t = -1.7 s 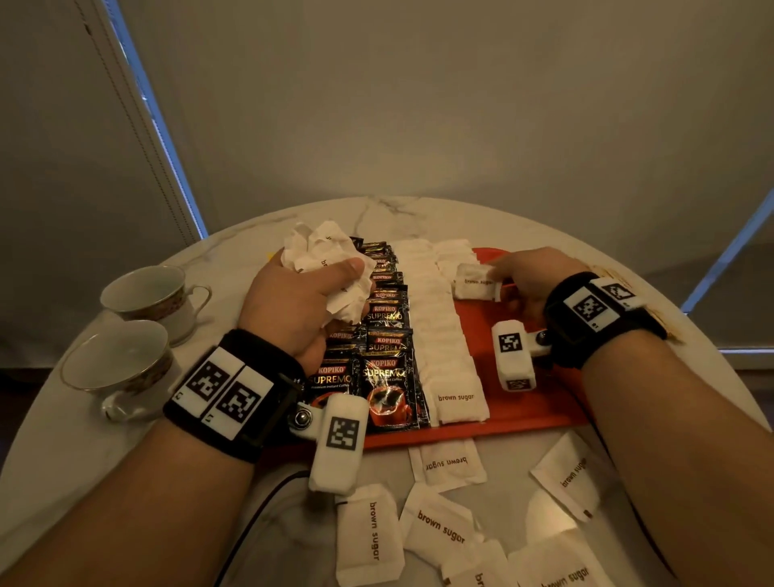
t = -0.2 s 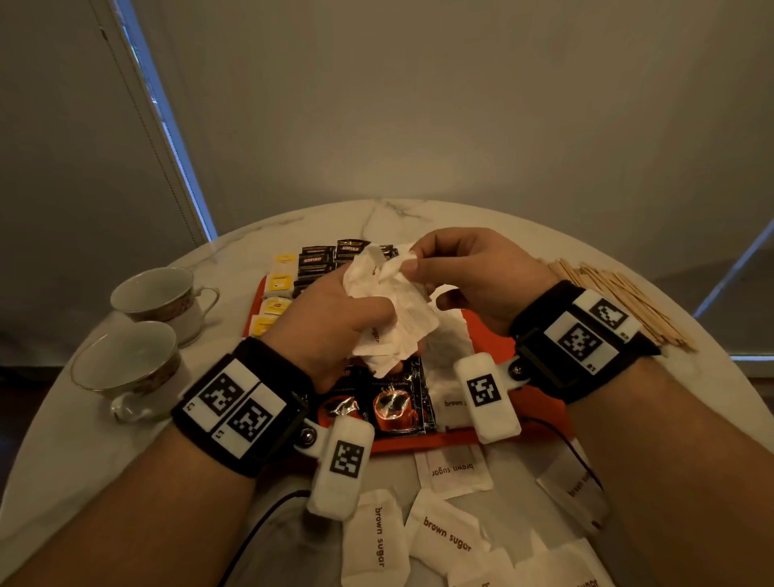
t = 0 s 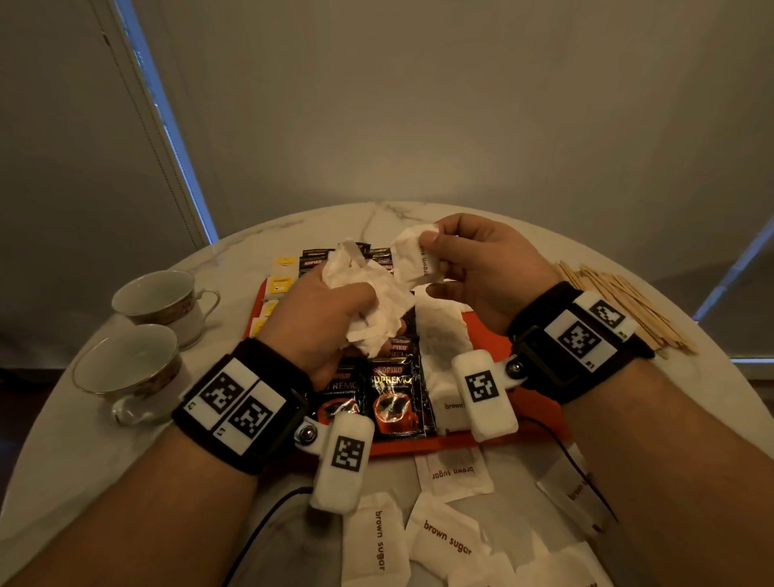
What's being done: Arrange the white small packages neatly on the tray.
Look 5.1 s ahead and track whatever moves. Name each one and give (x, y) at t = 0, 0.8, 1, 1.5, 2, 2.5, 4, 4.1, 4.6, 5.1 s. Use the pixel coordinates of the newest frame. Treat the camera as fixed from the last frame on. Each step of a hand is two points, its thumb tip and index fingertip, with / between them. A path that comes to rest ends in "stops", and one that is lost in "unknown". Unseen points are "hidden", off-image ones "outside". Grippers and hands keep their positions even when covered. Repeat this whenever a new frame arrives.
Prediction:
bunch of white sugar packets: (369, 297) (341, 271) (343, 276) (338, 272) (334, 271) (333, 266) (357, 296) (353, 292) (350, 291) (345, 288)
white brown-sugar packet: (414, 255) (404, 304) (408, 291) (398, 273) (467, 258) (480, 299) hidden hidden hidden hidden
white brown-sugar packet: hidden hidden hidden hidden hidden hidden (408, 298) (410, 295) (413, 291) (423, 290)
left hand: (372, 305)/(382, 278) (380, 284)/(362, 265) (382, 257)/(366, 256) (384, 286)/(360, 267) (374, 277)/(354, 261) (370, 274)/(350, 258) (412, 312)/(385, 284) (408, 315)/(382, 283) (390, 304)/(374, 285) (385, 297)/(365, 281)
right hand: (422, 240)/(426, 242) (381, 277)/(382, 271) (388, 263)/(395, 254) (406, 255)/(406, 258) (480, 265)/(482, 253) (492, 299)/(499, 302) (409, 284)/(405, 283) (404, 295)/(401, 293) (420, 287)/(416, 293) (441, 278)/(436, 279)

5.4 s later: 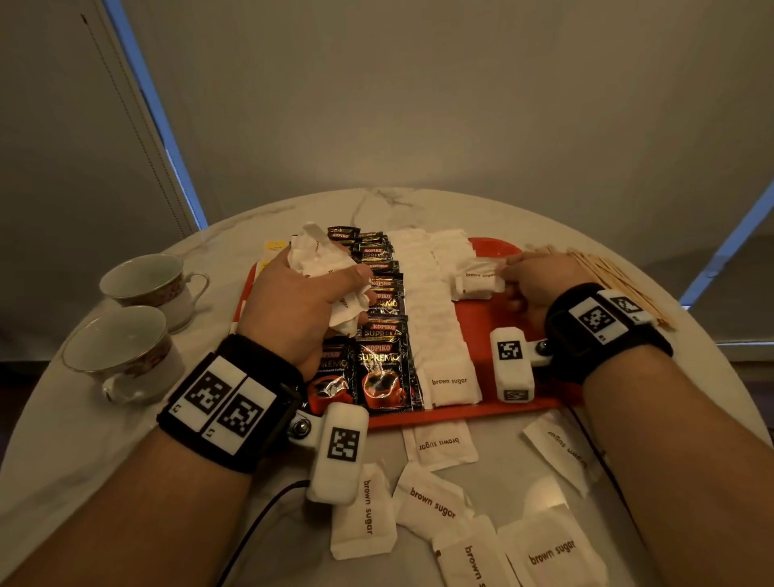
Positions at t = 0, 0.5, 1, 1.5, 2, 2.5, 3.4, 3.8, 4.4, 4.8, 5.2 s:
bunch of white sugar packets: (324, 264) (325, 262) (362, 284) (376, 325) (345, 301) (343, 296) (344, 291) (348, 295) (378, 321) (351, 301) (340, 277)
white brown-sugar packet: (479, 277) (470, 295) (470, 295) (470, 295) (470, 295) (470, 295) hidden hidden hidden hidden hidden
white brown-sugar packet: hidden hidden hidden (395, 265) (389, 271) (465, 268) (473, 301) (473, 301) hidden hidden hidden
white brown-sugar packet: hidden hidden hidden hidden hidden hidden hidden hidden (385, 288) (406, 272) (400, 273)
left hand: (366, 271)/(349, 258) (364, 268)/(351, 258) (379, 310)/(388, 281) (395, 315)/(402, 294) (368, 258)/(368, 267) (370, 265)/(372, 272) (371, 288)/(375, 275) (377, 295)/(380, 275) (399, 336)/(404, 280) (383, 251)/(385, 268) (387, 264)/(377, 268)
right hand: (501, 274)/(495, 270) (492, 280)/(492, 284) (453, 257)/(444, 255) (412, 253)/(407, 258) (402, 268)/(406, 262) (475, 273)/(472, 265) (478, 282)/(476, 280) (478, 275)/(474, 278) (387, 277)/(385, 278) (409, 251)/(409, 254) (391, 297)/(388, 277)

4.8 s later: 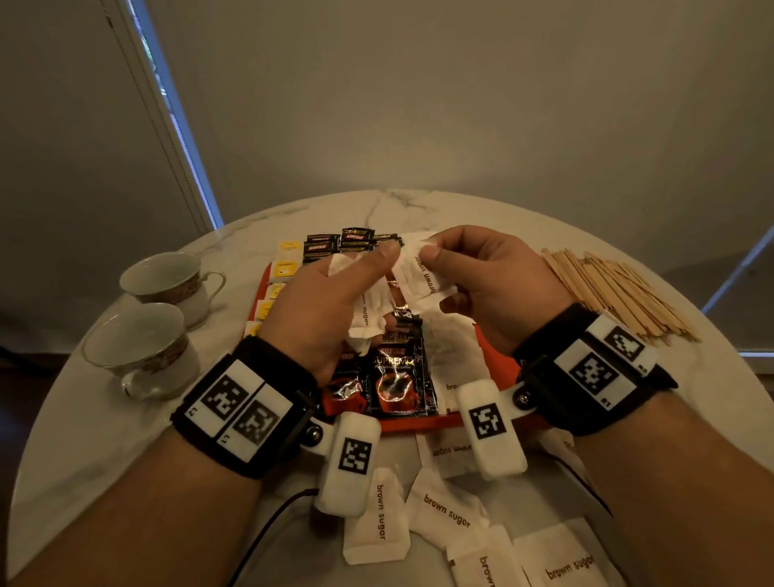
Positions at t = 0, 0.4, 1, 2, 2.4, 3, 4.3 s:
bunch of white sugar packets: (366, 303) (355, 279) (358, 291) (348, 288) (367, 305) (383, 328) (366, 311)
white brown-sugar packet: (421, 275) (415, 276) (420, 289) (492, 312) (492, 312) hidden hidden
white brown-sugar packet: hidden hidden hidden hidden hidden (418, 285) (500, 315)
left hand: (399, 253)/(401, 270) (403, 267)/(392, 270) (403, 289)/(387, 284) (379, 273)/(382, 275) (372, 294)/(385, 286) (396, 320)/(412, 290) (399, 291)/(399, 289)
right hand: (425, 253)/(425, 256) (406, 299)/(403, 280) (433, 266)/(425, 263) (508, 286)/(503, 278) (486, 278)/(482, 284) (425, 272)/(418, 276) (518, 303)/(500, 300)

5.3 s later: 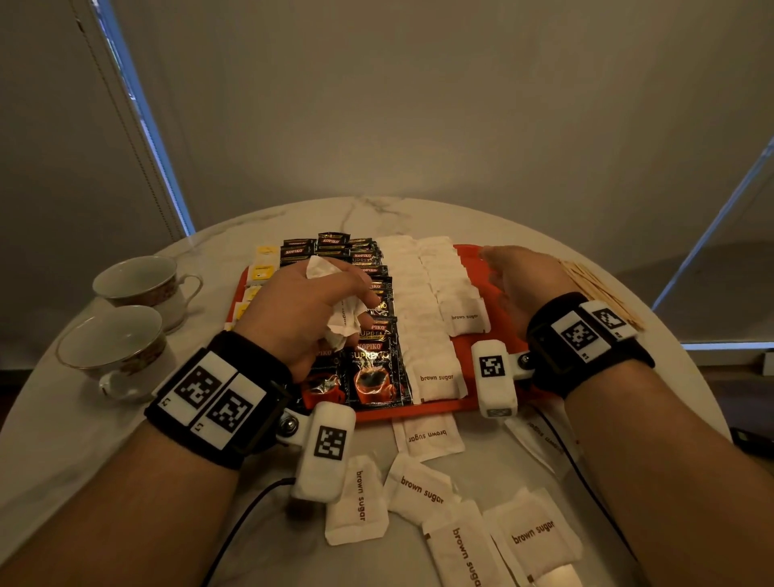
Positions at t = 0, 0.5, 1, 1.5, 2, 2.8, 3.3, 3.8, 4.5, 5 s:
bunch of white sugar packets: (337, 305) (346, 308) (346, 285) (373, 313) (360, 309) (338, 308) (355, 320) (355, 306) (346, 298) (348, 295)
white brown-sugar packet: hidden hidden (374, 282) (414, 300) (403, 303) (470, 323) (470, 325) hidden hidden hidden
white brown-sugar packet: hidden hidden hidden hidden hidden hidden hidden (388, 315) (402, 307) (474, 326)
left hand: (367, 281)/(369, 280) (348, 307)/(356, 277) (379, 280)/(372, 260) (388, 303)/(400, 276) (397, 312)/(383, 290) (371, 299)/(362, 280) (366, 321)/(366, 289) (402, 324)/(385, 290) (403, 320)/(384, 282) (387, 316)/(375, 295)
right hand: (481, 251)/(477, 252) (449, 235)/(445, 238) (385, 291)/(385, 274) (430, 307)/(420, 294) (417, 306)/(413, 301) (487, 310)/(476, 309) (483, 292)/(479, 290) (399, 304)/(404, 307) (418, 302)/(417, 293) (499, 316)/(483, 312)

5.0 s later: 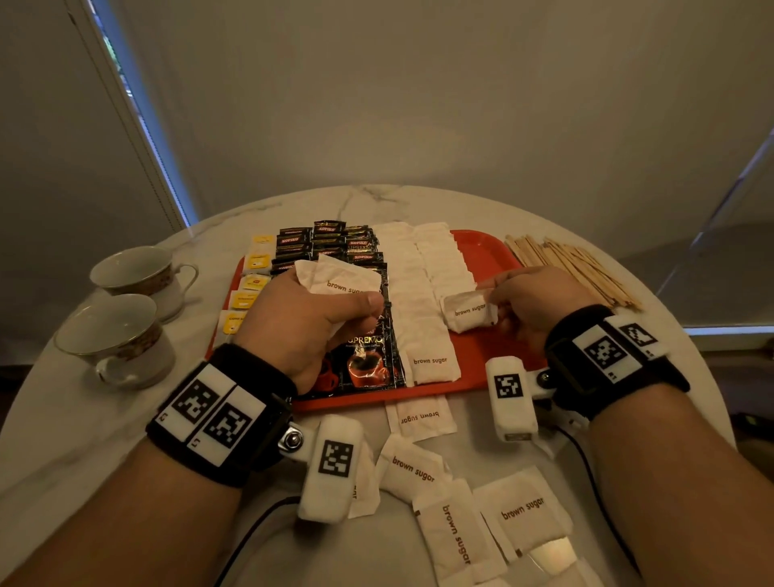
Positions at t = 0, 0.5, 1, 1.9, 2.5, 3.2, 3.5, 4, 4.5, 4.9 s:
bunch of white sugar packets: (339, 280) (339, 282) (343, 298) (332, 304) (332, 307) (357, 295) (355, 296) (348, 288) hidden hidden
white brown-sugar packet: hidden hidden (389, 301) (467, 308) (472, 328) (466, 329) hidden hidden hidden hidden
white brown-sugar packet: hidden hidden hidden hidden hidden hidden (390, 305) (393, 300) (479, 331) (478, 342)
left hand: (377, 299)/(366, 279) (367, 293)/(365, 280) (387, 292)/(384, 282) (370, 293)/(370, 286) (360, 288)/(364, 279) (368, 288)/(381, 279) (389, 283)/(391, 284) (388, 300)/(385, 283) (355, 278)/(365, 276) (351, 274)/(358, 271)
right hand: (494, 300)/(478, 296) (484, 286)/(478, 281) (410, 291)/(410, 290) (489, 303)/(475, 300) (488, 310)/(479, 308) (457, 294)/(455, 302) (393, 296)/(396, 294) (412, 285)/(408, 286) (491, 320)/(490, 320) (498, 319)/(495, 307)

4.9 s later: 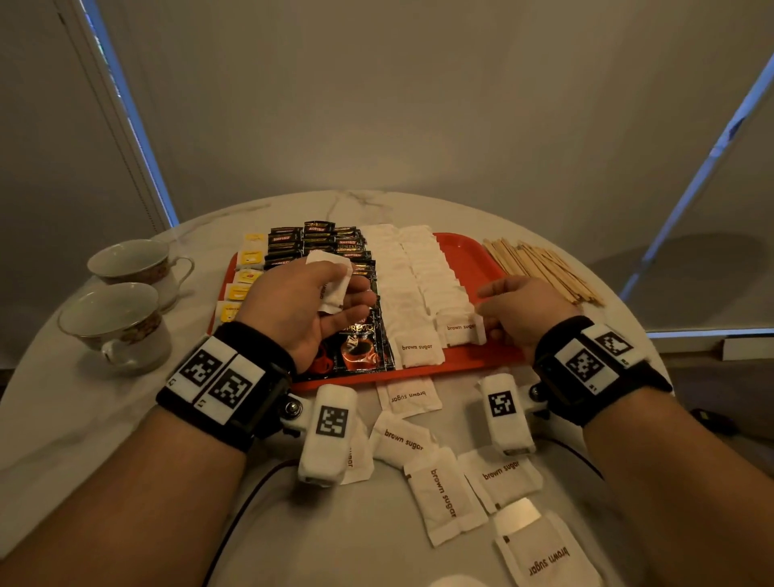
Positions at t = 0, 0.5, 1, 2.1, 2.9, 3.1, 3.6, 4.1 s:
white brown-sugar packet: (330, 280) (327, 280) (325, 280) (336, 274) (382, 267) (399, 277) (465, 330) (462, 334)
left hand: (345, 265)/(351, 263) (341, 265)/(347, 263) (338, 266)/(346, 263) (342, 281)/(346, 263) (378, 289)/(379, 250) (388, 299)/(391, 260) (368, 285)/(366, 261) (365, 279)/(361, 259)
right hand: (477, 310)/(474, 299) (463, 275)/(457, 277) (469, 237)/(466, 252) (444, 194)/(441, 212) (393, 262)/(396, 266) (419, 278)/(413, 272) (480, 329)/(476, 326) (465, 314)/(465, 310)

